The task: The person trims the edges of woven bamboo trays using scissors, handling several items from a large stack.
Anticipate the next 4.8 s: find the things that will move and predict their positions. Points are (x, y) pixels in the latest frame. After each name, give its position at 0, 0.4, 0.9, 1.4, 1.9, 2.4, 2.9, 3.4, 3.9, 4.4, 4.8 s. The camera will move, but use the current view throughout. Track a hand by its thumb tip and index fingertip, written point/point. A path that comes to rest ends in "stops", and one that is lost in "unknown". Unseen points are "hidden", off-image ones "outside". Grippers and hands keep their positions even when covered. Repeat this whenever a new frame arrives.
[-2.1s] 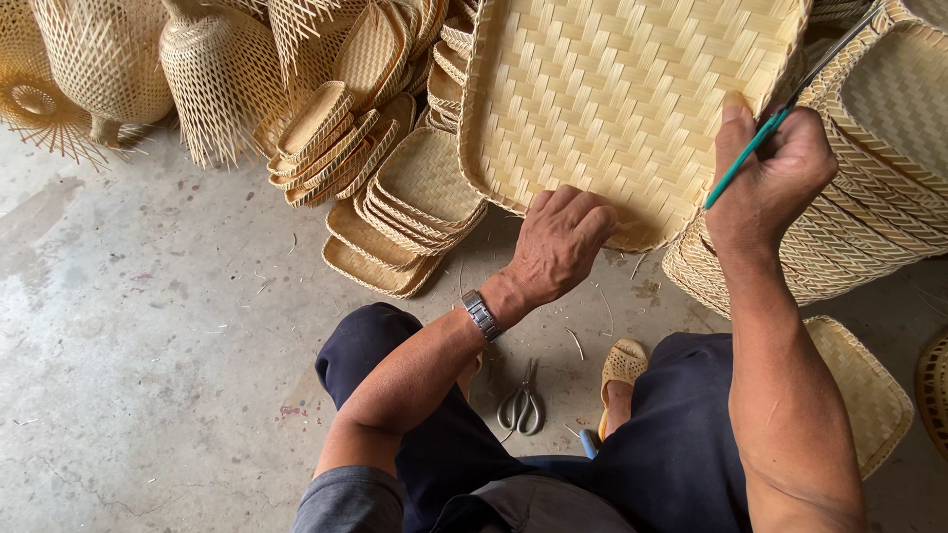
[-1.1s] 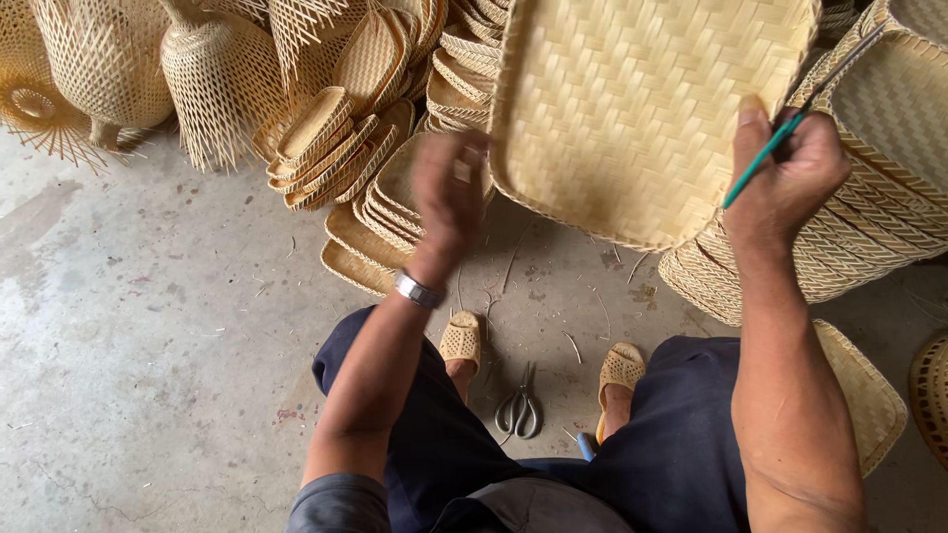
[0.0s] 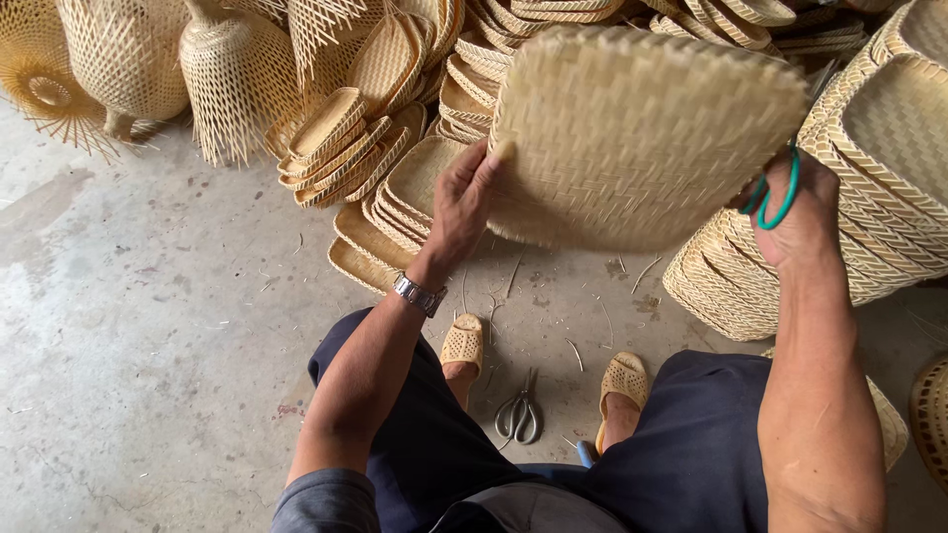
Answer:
green-handled scissors: (785, 160) (757, 152) (777, 146) (755, 144) (609, 283) (726, 173) (727, 158) (723, 155) (715, 164) (676, 199) (726, 158)
square woven bamboo tray: (640, 141) (608, 141) (614, 145) (595, 146) (527, 101) (571, 117) (591, 136) (587, 138) (582, 139) (569, 131) (586, 142)
left hand: (500, 162)/(512, 145) (473, 154)/(496, 144) (476, 152)/(502, 142) (474, 153)/(492, 136) (436, 142)/(438, 110) (440, 149)/(446, 111) (460, 160)/(468, 123) (454, 156)/(464, 123) (453, 156)/(464, 123) (448, 153)/(456, 117) (457, 160)/(470, 127)
right hand: (767, 148)/(755, 151) (723, 168)/(725, 166) (734, 155)/(739, 153) (712, 151)/(717, 161) (611, 281)/(617, 278) (707, 184)/(727, 201) (730, 179)/(751, 181) (733, 169)/(748, 183) (718, 169)/(738, 193) (691, 193)/(708, 207) (737, 170)/(753, 186)

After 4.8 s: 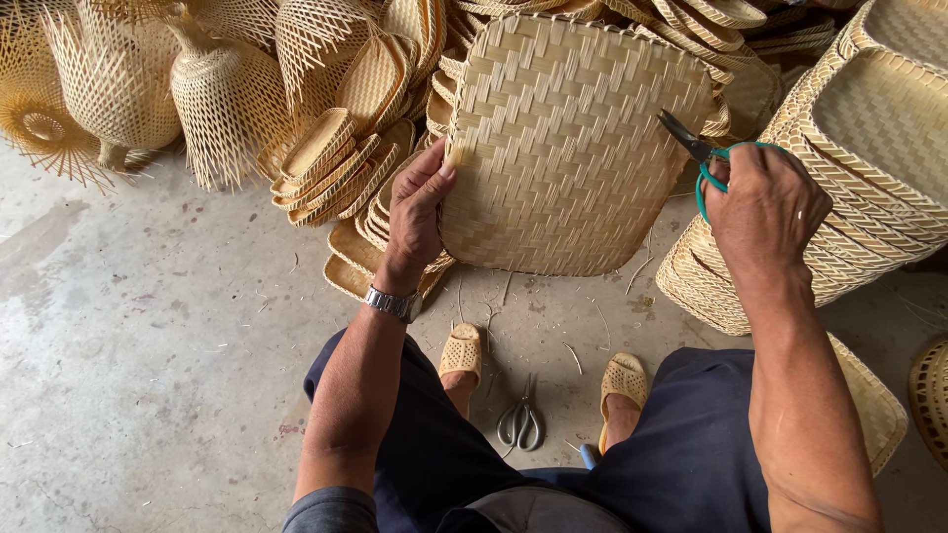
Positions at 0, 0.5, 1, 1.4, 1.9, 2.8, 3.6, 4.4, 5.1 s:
green-handled scissors: (707, 155) (710, 169) (710, 168) (805, 181) outside (870, 499) (863, 489) (872, 491) hidden
square woven bamboo tray: (572, 145) (548, 114) (565, 112) (670, 106) outside (838, 410) (814, 405) (832, 393) (832, 393)
square woven bamboo tray: (418, 193) (418, 193) (418, 193) (418, 193) (418, 193) (418, 193) (418, 193) (418, 193) (444, 225)
left hand: (448, 167)/(459, 135) (510, 193)/(515, 169) (561, 248)/(588, 220) (516, 200)/(486, 145) (525, 224)/(531, 188) (530, 292)/(535, 265) (514, 302)/(514, 278) (452, 246)/(446, 220) (468, 268)/(461, 273)
right hand: (718, 167)/(734, 182) (671, 179)/(677, 184) (685, 171)/(699, 191) (807, 184)/(810, 201) outside (855, 487)/(863, 505) (849, 484)/(858, 500) (815, 400)/(825, 411) (784, 341)/(797, 346)

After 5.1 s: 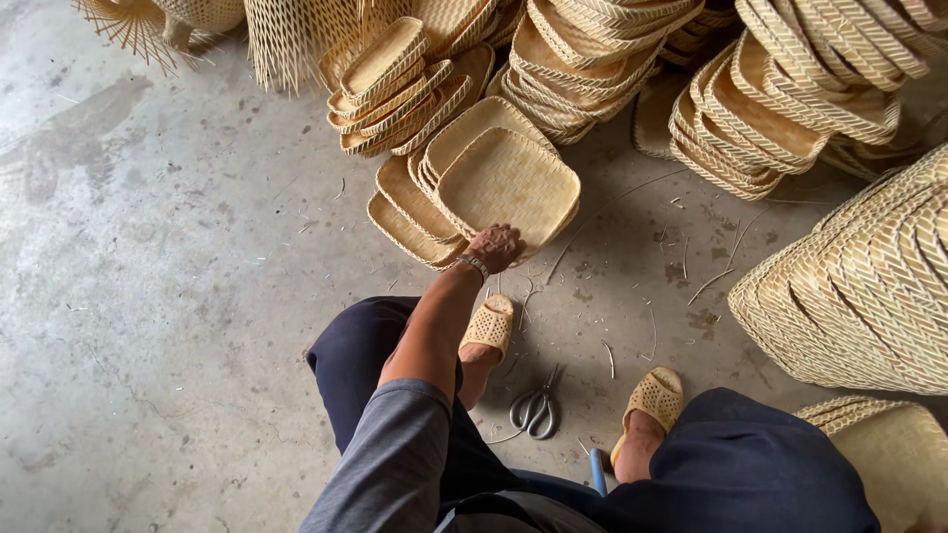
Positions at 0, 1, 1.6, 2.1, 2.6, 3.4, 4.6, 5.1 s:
green-handled scissors: hidden (854, 207) (904, 216) (638, 268) (617, 286) (661, 243) (656, 232) (653, 232)
square woven bamboo tray: (508, 188) (650, 176) (674, 171) (691, 182) (689, 175) (686, 170) (648, 204) (638, 211)
left hand: (525, 244)/(515, 248) (576, 208)/(559, 136) (482, 132)/(513, 147) (503, 161)/(539, 158) (505, 154)/(541, 164) (499, 145)/(524, 176) (514, 148)/(545, 164) (514, 150)/(539, 183)
right hand: (879, 426)/(894, 437) (789, 209)/(798, 253) (831, 213)/(832, 250) (619, 292)/(662, 303) (603, 287)/(646, 297) (624, 275)/(686, 276) (685, 248)/(692, 243) (670, 242)/(689, 253)

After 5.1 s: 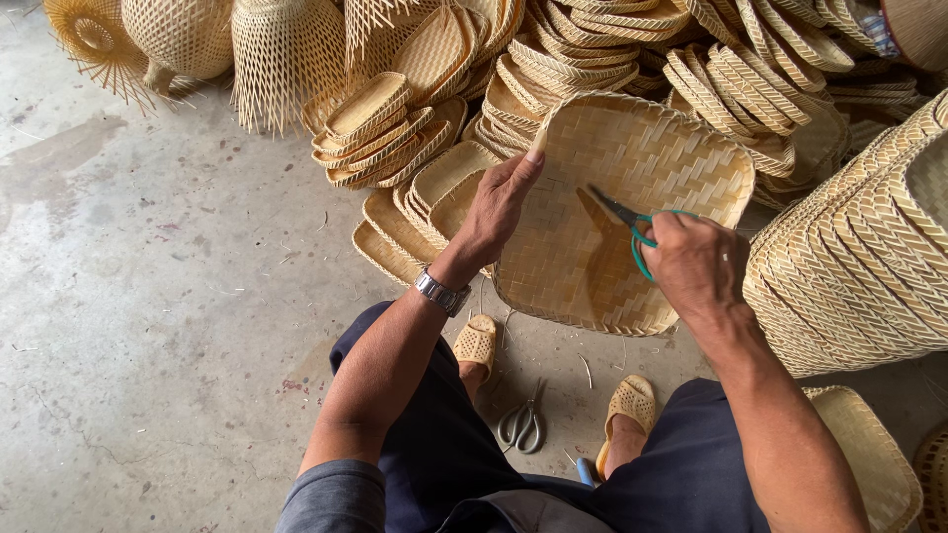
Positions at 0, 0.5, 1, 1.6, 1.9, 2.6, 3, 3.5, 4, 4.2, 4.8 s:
green-handled scissors: (637, 224) (754, 188) (834, 194) (819, 201) (807, 212) (831, 204) (829, 204) (849, 202) (865, 178) (855, 176) (648, 254)
square woven bamboo tray: (619, 213) (632, 170) (675, 160) (662, 176) (657, 190) (658, 184) (655, 177) (596, 125) (694, 133) (681, 160) (596, 98)
left hand: (533, 156)/(546, 186) (505, 146)/(528, 148) (568, 187)/(562, 137) (579, 207)/(609, 166) (581, 219)/(616, 183) (450, 115)/(446, 90) (533, 164)/(489, 95) (461, 124)/(466, 121) (507, 142)/(524, 125) (530, 150)/(545, 132) (491, 127)/(497, 116)
right hand: (650, 230)/(666, 237) (719, 191)/(759, 195) (779, 201)/(782, 229) (767, 209)/(780, 222) (759, 214)/(770, 228) (777, 213)/(787, 229) (777, 213)/(785, 225) (819, 182)/(795, 201) (809, 178)/(814, 205) (805, 176)/(818, 207) (626, 290)/(686, 263)

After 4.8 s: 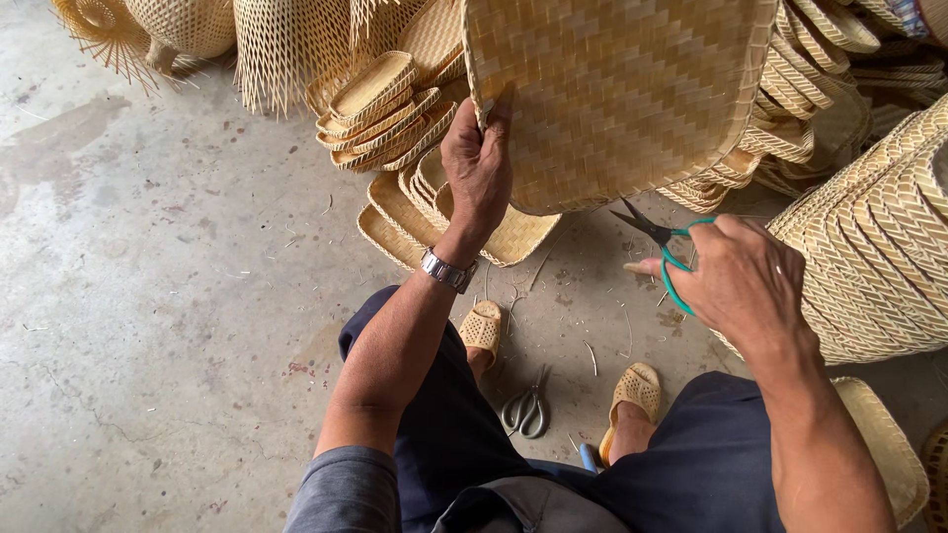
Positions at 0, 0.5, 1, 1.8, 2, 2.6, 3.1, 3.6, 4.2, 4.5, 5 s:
green-handled scissors: (664, 238) (650, 237) (668, 232) (811, 188) (812, 190) (884, 240) outside (936, 328) (842, 276) (694, 228) (678, 275)
square woven bamboo tray: (615, 74) (676, 81) (664, 88) (639, 109) (639, 109) (731, 128) (821, 201) (773, 203) (719, 184) (717, 194) (679, 229)
left hand: (504, 105)/(510, 94) (542, 131)/(548, 113) (523, 126)/(533, 122) (499, 124)/(525, 120) (495, 116)/(521, 116) (548, 135)/(577, 143) (632, 171)/(628, 134) (723, 353)/(778, 329) (574, 122)/(595, 137) (604, 129)/(617, 131) (616, 136)/(624, 138)
right hand: (640, 275)/(702, 248) (624, 265)/(688, 262) (650, 250)/(694, 250) (764, 190)/(770, 202) (767, 192)/(773, 205) (872, 245)/(880, 272) (947, 345)/outside (921, 323)/(936, 344) (819, 283)/(856, 298) (704, 254)/(731, 250) (703, 281)/(717, 280)

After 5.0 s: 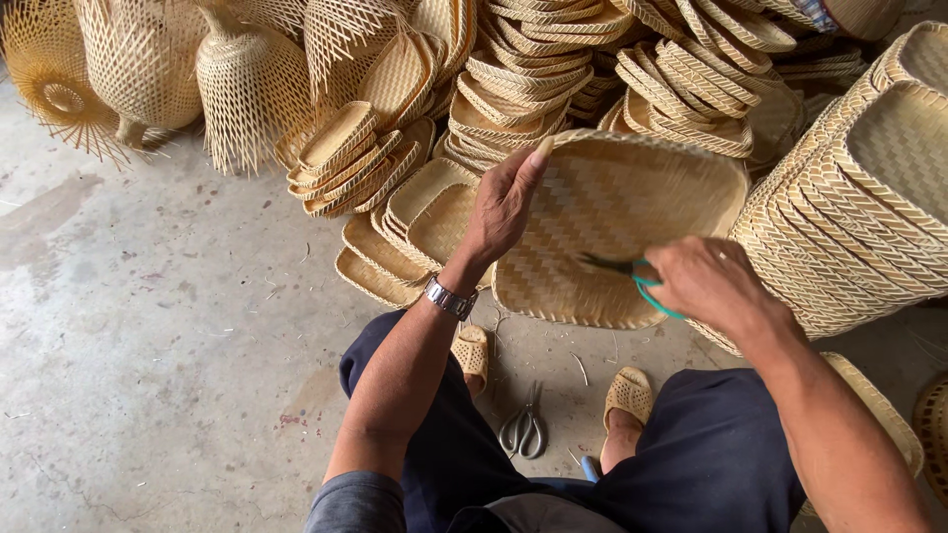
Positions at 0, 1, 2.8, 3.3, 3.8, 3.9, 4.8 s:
green-handled scissors: (634, 271) (617, 260) outside outside (869, 514) stops
square woven bamboo tray: (619, 230) (605, 238) outside (894, 445) (845, 426) stops
left hand: (544, 152)/(557, 152) (554, 158)/(560, 170) (519, 244)/(503, 206) (523, 279)/(517, 240) (503, 280)/(496, 250) (496, 277)/(488, 248) (463, 280)/(454, 260)
right hand: (658, 273)/(671, 271) (629, 264)/(643, 259) outside (897, 512)/(892, 520) (851, 483)/(845, 502) (850, 481)/(843, 499) (869, 497)/(875, 517)

